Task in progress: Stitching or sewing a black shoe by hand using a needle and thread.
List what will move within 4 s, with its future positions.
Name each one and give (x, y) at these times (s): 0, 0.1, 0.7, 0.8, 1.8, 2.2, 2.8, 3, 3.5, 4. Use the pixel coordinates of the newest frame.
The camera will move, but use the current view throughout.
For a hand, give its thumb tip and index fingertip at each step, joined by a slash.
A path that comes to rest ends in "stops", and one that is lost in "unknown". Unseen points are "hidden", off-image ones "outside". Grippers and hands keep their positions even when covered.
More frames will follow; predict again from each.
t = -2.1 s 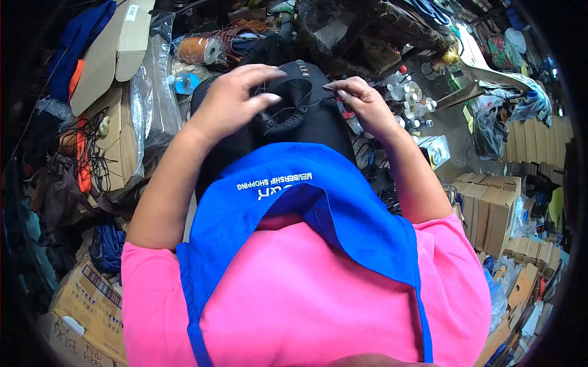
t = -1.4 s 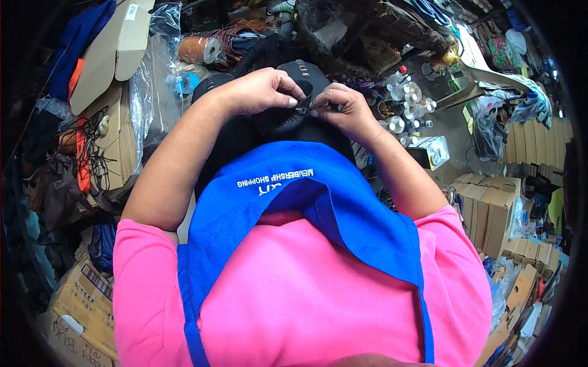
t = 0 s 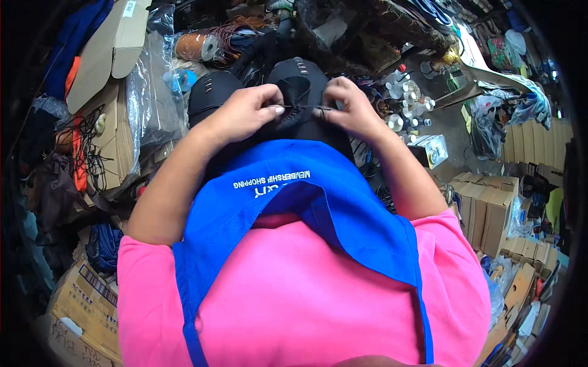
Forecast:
black thread: (305, 107) (318, 94) (263, 94) (284, 95) (317, 115) (317, 115) (316, 117) (319, 108) (312, 110) hidden
metal sewing needle: (286, 107) (271, 108) hidden hidden hidden hidden hidden hidden hidden hidden
metal sewing needle: (322, 108) (346, 81) (314, 115) (319, 116) hidden hidden hidden (328, 97) (309, 104) (305, 101)
left hand: (281, 113)/(277, 110) (258, 114)/(252, 110) (208, 33)/(199, 59) (201, 34)/(201, 56) (290, 125)/(280, 112) (279, 93)/(279, 78) (310, 97)/(302, 91) (295, 95)/(296, 91) (285, 99)/(303, 95) (294, 97)/(305, 94)
right hand: (316, 116)/(326, 106) (353, 69)/(347, 76) (338, 136)/(352, 139) (353, 134)/(349, 134) (309, 83)/(309, 84) (311, 88)/(314, 87) (331, 129)/(351, 137) (344, 113)/(346, 118) (329, 112)/(319, 103) (323, 110)/(313, 101)

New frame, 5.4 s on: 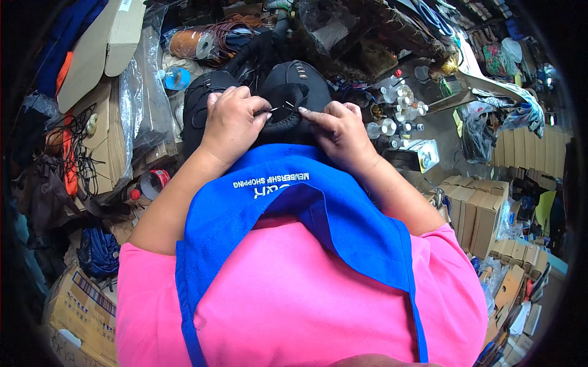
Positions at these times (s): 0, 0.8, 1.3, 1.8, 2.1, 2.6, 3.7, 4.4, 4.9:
black thread: (198, 110) (204, 106) (204, 105) (203, 106) (205, 101) (203, 106) (318, 119) (209, 99) (257, 100)
metal sewing needle: (273, 110) (287, 109) (290, 109) (292, 110) (292, 110) (285, 109) (317, 107) (339, 93) (353, 84)
left hand: (263, 113)/(266, 104) (274, 112)/(285, 105) (275, 111)/(286, 105) (277, 113)/(291, 107) (283, 112)/(294, 106) (274, 112)/(281, 101) (280, 108)/(281, 101) (277, 110)/(276, 105) (174, 101)/(174, 103)
right hand: (319, 130)/(303, 113) (327, 114)/(308, 107) (323, 115)/(308, 108) (323, 115)/(309, 109) (319, 118)/(306, 110) (313, 119)/(304, 106) (337, 131)/(342, 130) (319, 110)/(314, 106) (362, 88)/(358, 88)

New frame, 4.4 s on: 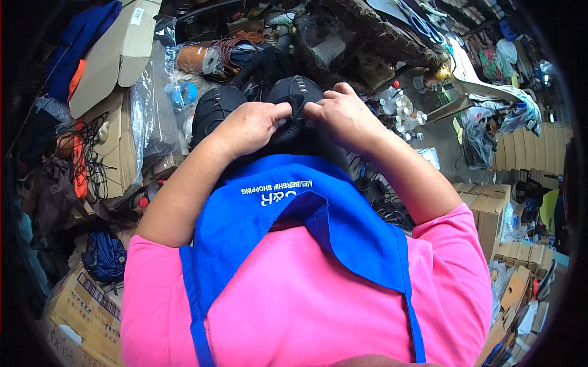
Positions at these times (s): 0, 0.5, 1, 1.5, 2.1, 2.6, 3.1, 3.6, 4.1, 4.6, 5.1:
black leather shoe: (289, 124) (279, 128) (279, 128) (279, 128) (279, 128) (279, 128) (279, 128) (277, 130) (284, 125) (286, 127) (286, 129)
black thread: (217, 112) (261, 113) (275, 117) (290, 121) (290, 122) (289, 122) (296, 116) (308, 121) (312, 125) hidden hidden
metal sewing needle: (337, 105) (351, 96) (343, 113) hidden hidden hidden hidden (314, 105) (297, 118) stops
left hand: (280, 122)/(279, 117) (185, 112)/(185, 114) (159, 131)/(158, 123) (144, 116)/(146, 94) (224, 128)/(220, 137) (224, 125)/(220, 132) (184, 124)/(185, 131) (283, 116)/(286, 91) (287, 115)/(288, 108) (292, 115)/(294, 112) (289, 123)/(299, 117)
right hand: (319, 122)/(315, 118) (358, 99)/(356, 99) (363, 124)/(358, 112) (407, 126)/(408, 107) (346, 116)/(339, 116) (324, 148)/(330, 142) (380, 118)/(382, 123) (327, 108)/(323, 102) (312, 116)/(307, 111) (312, 119)/(308, 113) (315, 128)/(311, 121)

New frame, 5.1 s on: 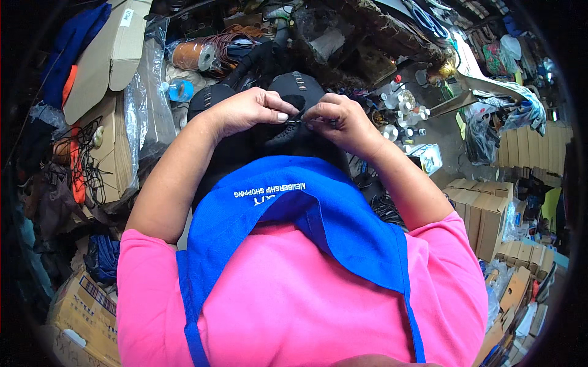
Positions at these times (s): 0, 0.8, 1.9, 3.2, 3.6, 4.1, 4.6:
black thread: hidden hidden (305, 119) (305, 127) (308, 136) (310, 129) (306, 128)
metal sewing needle: hidden hidden hidden hidden hidden (332, 116) (299, 119)
left hand: (285, 122)/(296, 115) (291, 123)/(300, 112) (200, 68)/(207, 90) (280, 119)/(274, 108) (307, 119)/(301, 110) (293, 110)/(288, 105) (283, 115)/(294, 110)
right hand: (313, 127)/(309, 120) (311, 126)/(305, 120) (354, 79)/(354, 101) (298, 102)/(309, 98) (314, 144)/(324, 144) (347, 141)/(357, 144) (329, 130)/(310, 118)

